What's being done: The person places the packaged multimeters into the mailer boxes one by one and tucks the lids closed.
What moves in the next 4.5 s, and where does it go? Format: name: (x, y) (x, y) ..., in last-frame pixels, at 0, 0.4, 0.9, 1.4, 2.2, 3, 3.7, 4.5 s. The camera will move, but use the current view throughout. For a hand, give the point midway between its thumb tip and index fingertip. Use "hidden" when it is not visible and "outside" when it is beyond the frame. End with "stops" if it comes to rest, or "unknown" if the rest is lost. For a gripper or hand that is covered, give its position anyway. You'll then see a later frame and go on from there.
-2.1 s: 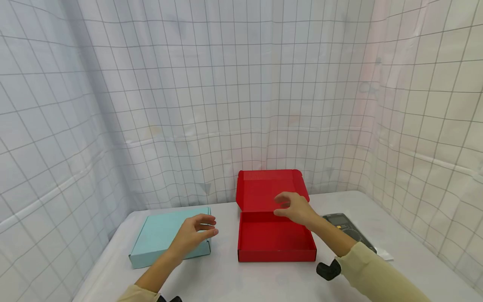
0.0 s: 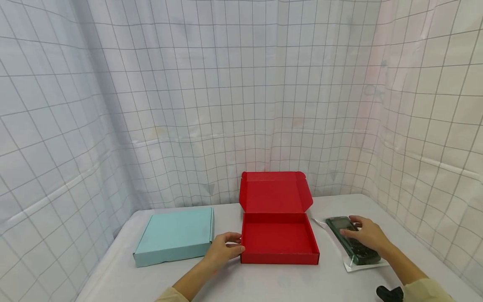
green multimeter in plastic bag: (353, 241) (353, 241) (354, 241) (356, 239) (351, 225) (327, 213) (304, 215) (288, 226)
right hand: (337, 223) (340, 231) (338, 232) (342, 229) (339, 216) (313, 207) (292, 212) (273, 225)

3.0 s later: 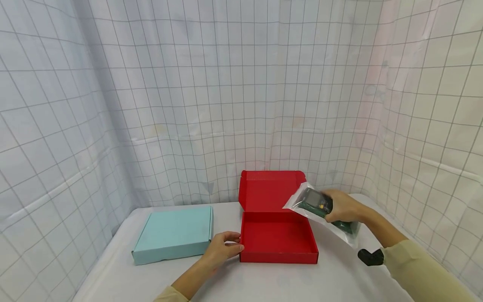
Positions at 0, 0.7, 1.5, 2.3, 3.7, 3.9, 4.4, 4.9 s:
green multimeter in plastic bag: (327, 212) (304, 214) (287, 225) (279, 233) (276, 236) stops
right hand: (313, 206) (291, 211) (272, 224) (265, 232) (262, 237) (264, 237) (266, 234) (271, 221)

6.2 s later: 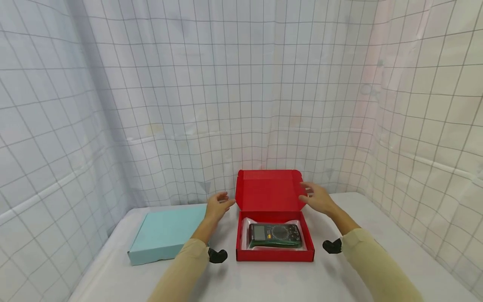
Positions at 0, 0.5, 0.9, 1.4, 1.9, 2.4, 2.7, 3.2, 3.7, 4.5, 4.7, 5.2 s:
left hand: (224, 196) (232, 196) (234, 195) (235, 196) (235, 197) (235, 199) (235, 201) (236, 204) (236, 209) stops
right hand: (292, 190) (295, 189) (292, 190) (288, 193) (290, 196) (291, 197) (291, 198) (290, 201) (290, 205) (291, 210) (291, 211) (297, 209)

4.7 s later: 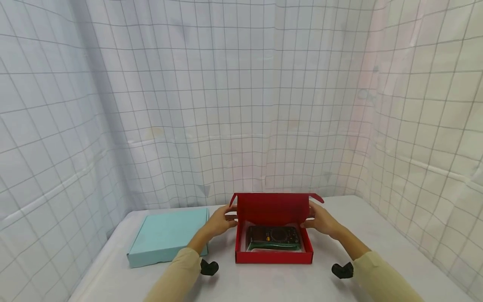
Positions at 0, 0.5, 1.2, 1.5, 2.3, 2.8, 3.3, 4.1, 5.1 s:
red mailer box: (274, 225) (274, 224) (274, 233) (274, 235) (275, 236) (275, 235) (275, 237) (276, 238) (275, 241)
left hand: (233, 214) (232, 211) (230, 210) (232, 212) (232, 219) (231, 221) (232, 224) (233, 229) (232, 234)
right hand: (289, 213) (296, 211) (298, 209) (299, 214) (300, 221) (299, 222) (299, 225) (297, 230) (290, 240)

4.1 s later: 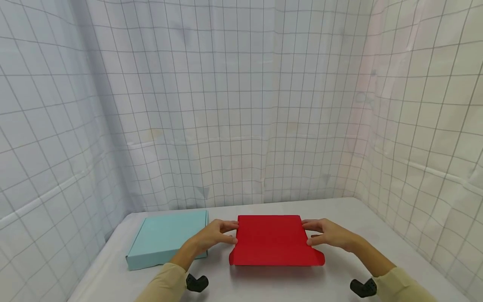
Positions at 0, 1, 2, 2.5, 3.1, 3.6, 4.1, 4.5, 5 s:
left hand: (233, 231) (232, 236) (227, 259) (228, 258) (229, 259) (229, 257) (232, 250) (238, 249) (239, 252)
right hand: (296, 232) (289, 241) (289, 243) (289, 243) (289, 244) (289, 242) (297, 236) (308, 248) (304, 259)

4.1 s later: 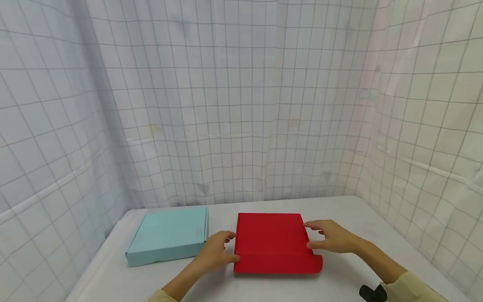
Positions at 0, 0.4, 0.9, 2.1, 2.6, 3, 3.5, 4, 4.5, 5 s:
red mailer box: (274, 242) (274, 242) (273, 242) (273, 243) (273, 243) (273, 242) (272, 240) (272, 238) (273, 238) (277, 230)
left hand: (231, 248) (237, 247) (239, 250) (239, 248) (231, 257) (232, 258) (232, 259) (232, 257) (231, 253) (237, 246)
right hand: (297, 235) (308, 246) (304, 258) (303, 263) (301, 263) (301, 264) (300, 263) (300, 260) (301, 255) (303, 245)

